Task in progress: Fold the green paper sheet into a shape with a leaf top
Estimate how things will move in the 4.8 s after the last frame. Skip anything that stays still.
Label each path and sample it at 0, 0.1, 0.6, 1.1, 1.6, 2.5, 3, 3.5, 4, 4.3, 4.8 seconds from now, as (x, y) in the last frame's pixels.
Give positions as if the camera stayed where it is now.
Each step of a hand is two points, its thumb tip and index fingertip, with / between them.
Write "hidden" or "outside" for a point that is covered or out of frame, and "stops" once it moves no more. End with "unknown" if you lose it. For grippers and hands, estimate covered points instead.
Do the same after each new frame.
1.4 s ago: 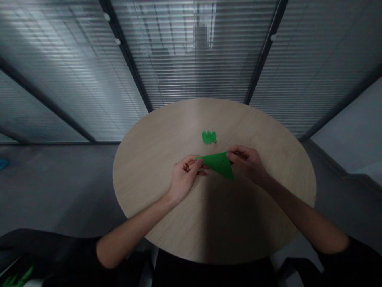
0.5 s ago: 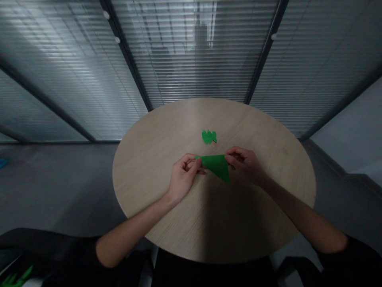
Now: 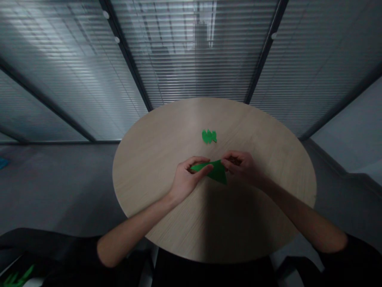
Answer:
left hand: (212, 166)/(210, 163) (213, 167)/(212, 167) (212, 168)/(212, 170) (213, 167)/(211, 171) (213, 169)/(211, 173) (213, 168)/(211, 172) (212, 168)/(211, 169) (216, 171)/(215, 170) (207, 164)/(203, 178) (213, 183)/(218, 178) (218, 187)/(213, 173)

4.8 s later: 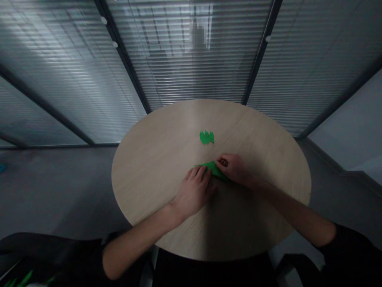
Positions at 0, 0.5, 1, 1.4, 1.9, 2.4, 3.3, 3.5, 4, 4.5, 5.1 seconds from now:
left hand: (216, 187)/(211, 173) (220, 196)/(215, 176) (216, 193)/(213, 177) (216, 190)/(208, 178) (215, 194)/(213, 177) (219, 189)/(214, 185) (223, 197)/(218, 184) (224, 201)/(226, 184) (223, 201)/(213, 179) (222, 200)/(209, 177) (225, 199)/(212, 183)

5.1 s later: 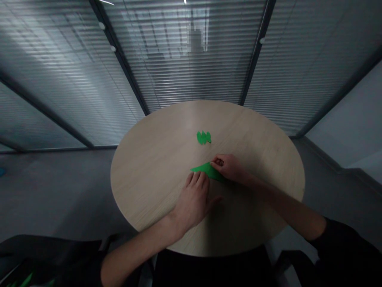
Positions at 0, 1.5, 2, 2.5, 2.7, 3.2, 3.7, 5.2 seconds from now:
green origami paper sheet: (208, 169) (207, 170) (207, 169) (209, 168) (207, 165) (209, 159) (211, 162) (207, 158)
left hand: (222, 198)/(209, 183) (229, 207)/(222, 182) (223, 206)/(213, 184) (209, 185)/(205, 167) (202, 166)/(201, 157) (205, 170)/(207, 162) (203, 169)/(207, 162) (198, 163)/(203, 162)
right hand: (211, 164)/(213, 167) (211, 164)/(213, 167) (211, 163)/(214, 167) (211, 161)/(212, 164) (210, 158)/(212, 162) (213, 156)/(217, 159) (215, 152)/(219, 158) (215, 164)/(211, 162)

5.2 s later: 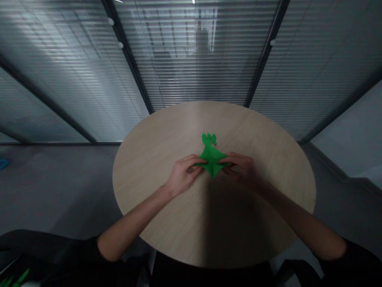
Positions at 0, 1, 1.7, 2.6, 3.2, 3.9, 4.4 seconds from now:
left hand: (203, 167)/(208, 165) (210, 166)/(205, 162) (211, 168)/(202, 158) (211, 168)/(203, 161) (210, 171)/(204, 164) (209, 177)/(209, 168) (212, 171)/(209, 167)
right hand: (221, 168)/(217, 166) (216, 164)/(220, 149) (215, 167)/(214, 166) (214, 166)/(213, 170) (214, 171)/(213, 168) (217, 174)/(223, 176) (214, 172)/(218, 175)

